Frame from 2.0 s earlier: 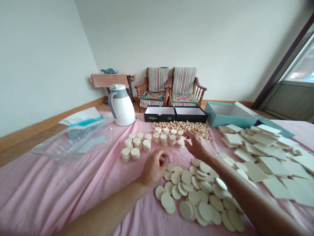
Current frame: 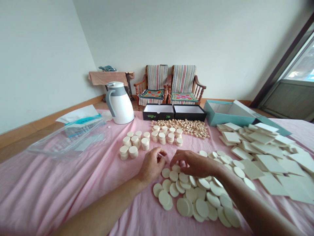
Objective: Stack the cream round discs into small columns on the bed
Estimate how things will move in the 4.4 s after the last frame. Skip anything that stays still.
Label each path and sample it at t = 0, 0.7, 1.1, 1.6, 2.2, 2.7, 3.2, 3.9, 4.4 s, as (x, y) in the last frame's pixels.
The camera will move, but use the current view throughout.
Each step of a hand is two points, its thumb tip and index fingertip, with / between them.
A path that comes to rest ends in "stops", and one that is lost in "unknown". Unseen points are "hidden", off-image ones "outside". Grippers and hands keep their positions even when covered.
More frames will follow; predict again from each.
cream round disc: (176, 168) (176, 169) (176, 169) (178, 156) (181, 141) (180, 138) (180, 138) hidden hidden
cream round disc: hidden hidden hidden (182, 169) (182, 169) (182, 169) (181, 169) (181, 138) (178, 137)
right hand: (186, 169)/(172, 168) (182, 172)/(172, 167) (183, 166)/(174, 162) (183, 161)/(177, 155) (184, 145)/(182, 141) (183, 142)/(181, 139) (185, 175)/(177, 168) (183, 140)/(180, 136) (177, 137)/(182, 137)

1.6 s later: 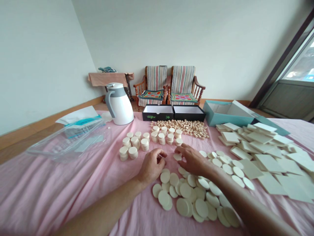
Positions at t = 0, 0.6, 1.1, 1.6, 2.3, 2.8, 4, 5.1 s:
cream round disc: (178, 157) (181, 141) (179, 139) (179, 139) hidden hidden hidden hidden
cream round disc: (182, 170) (182, 170) (182, 170) (180, 169) (181, 138) (178, 137) (179, 137) hidden
cream round disc: hidden hidden hidden hidden hidden hidden (186, 156) (179, 137)
left hand: (162, 160)/(167, 157) (162, 159)/(167, 157) (162, 160)/(167, 158) (162, 159)/(167, 157) (162, 160)/(167, 158) (162, 161)/(167, 159) (162, 160)/(167, 158) (166, 164)/(169, 162)
right hand: (183, 161)/(176, 156) (184, 146)/(181, 142) (183, 142)/(181, 140) (184, 175)/(177, 168) (182, 140)/(180, 137) (176, 137)/(181, 138) (191, 159)/(182, 155) (191, 144)/(190, 146)

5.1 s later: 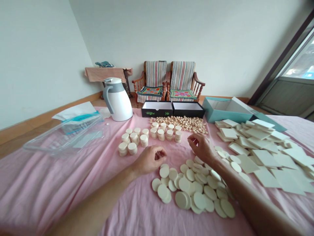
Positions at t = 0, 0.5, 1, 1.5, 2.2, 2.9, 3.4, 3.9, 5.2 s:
cream round disc: (164, 172) (165, 168) (156, 145) (155, 143) (155, 143) hidden hidden hidden hidden
cream round disc: (165, 167) (165, 167) (165, 167) (165, 167) (165, 168) (156, 142) stops
left hand: (165, 160)/(168, 158) (163, 173)/(169, 167) (155, 149)/(156, 147) (154, 150)/(154, 154) (164, 174)/(171, 167) (154, 146)/(159, 146) (153, 145)/(158, 145) (153, 147)/(156, 149) (154, 153)/(157, 143)
right hand: (190, 140)/(189, 142) (190, 145)/(188, 146) (189, 146)/(186, 147) (189, 146)/(186, 147) (189, 147)/(185, 147) (189, 148)/(185, 147) (189, 148)/(185, 147) (189, 148)/(185, 148) (165, 151)/(158, 148)

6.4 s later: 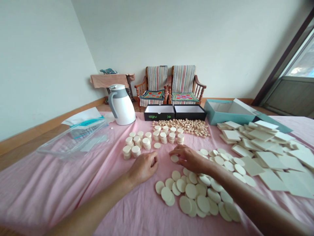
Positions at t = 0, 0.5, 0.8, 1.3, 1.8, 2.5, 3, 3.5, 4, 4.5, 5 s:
cream round disc: (175, 158) (158, 145) (157, 145) (156, 143) (156, 143) (156, 143) hidden hidden hidden hidden hidden
cream round disc: (176, 175) (176, 175) (176, 175) (176, 175) (176, 176) (166, 151) (156, 142) (156, 142) (156, 142) hidden hidden
cream round disc: (160, 187) (160, 187) (160, 187) (160, 187) (160, 187) (160, 187) (160, 187) (159, 188) (166, 158) (159, 144) (155, 142)
left hand: (156, 162)/(157, 164) (152, 158)/(154, 158) (152, 158)/(154, 156) (152, 158)/(155, 155) (152, 157)/(154, 155) stops
right hand: (182, 160)/(171, 156) (160, 147)/(162, 143) (159, 145)/(161, 143) (167, 150)/(164, 149) (182, 179)/(173, 179) (168, 155)/(165, 150) (159, 144)/(158, 143) (160, 193)/(158, 184) (167, 161)/(164, 157) (161, 148)/(160, 144) (163, 150)/(160, 149)

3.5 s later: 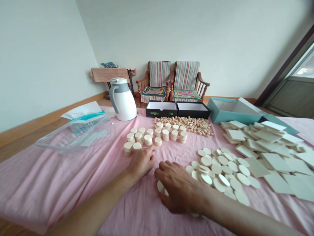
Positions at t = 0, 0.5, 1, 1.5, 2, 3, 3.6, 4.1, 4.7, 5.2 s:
cream round disc: (161, 186) (168, 156) (161, 141) (157, 139) (157, 139) hidden hidden hidden hidden hidden
cream round disc: hidden (169, 182) (169, 182) (169, 182) (169, 180) (157, 138) stops
cream round disc: hidden hidden hidden hidden hidden (172, 183) (172, 183) (171, 183) (167, 174) (167, 165)
right hand: (162, 191)/(160, 183) (169, 159)/(166, 154) (163, 146)/(162, 142) (166, 148)/(162, 147) (174, 185)/(165, 183) (159, 140)/(159, 138) (178, 181)/(168, 175) (177, 181)/(166, 175) (175, 178)/(166, 175) (171, 170)/(167, 165)

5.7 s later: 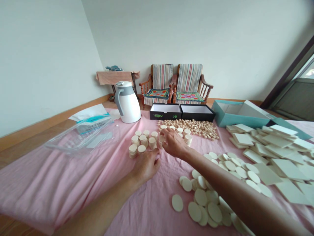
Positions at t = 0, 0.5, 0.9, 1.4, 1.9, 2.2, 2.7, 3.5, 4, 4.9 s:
cream round disc: (187, 185) (187, 183) (178, 166) (161, 139) stops
cream round disc: (183, 180) (183, 180) (183, 180) (183, 180) (183, 180) (186, 181) (181, 170) (177, 148) stops
cream round disc: hidden hidden hidden hidden (196, 173) (196, 173) (196, 173) (196, 173) (196, 175) (180, 164)
left hand: (158, 159)/(160, 160) (158, 159)/(162, 156) (158, 159)/(162, 157) (158, 159)/(160, 160) (166, 163)/(170, 160) (183, 184)/(197, 182) (178, 172)/(184, 171) (193, 170)/(200, 166) (195, 180)/(207, 178) (182, 166)/(183, 164)
right hand: (166, 142)/(162, 136) (193, 190)/(182, 180) (182, 171)/(176, 166) (164, 141)/(161, 137) (204, 150)/(200, 150) (209, 150)/(205, 150) (208, 152)/(203, 153) stops

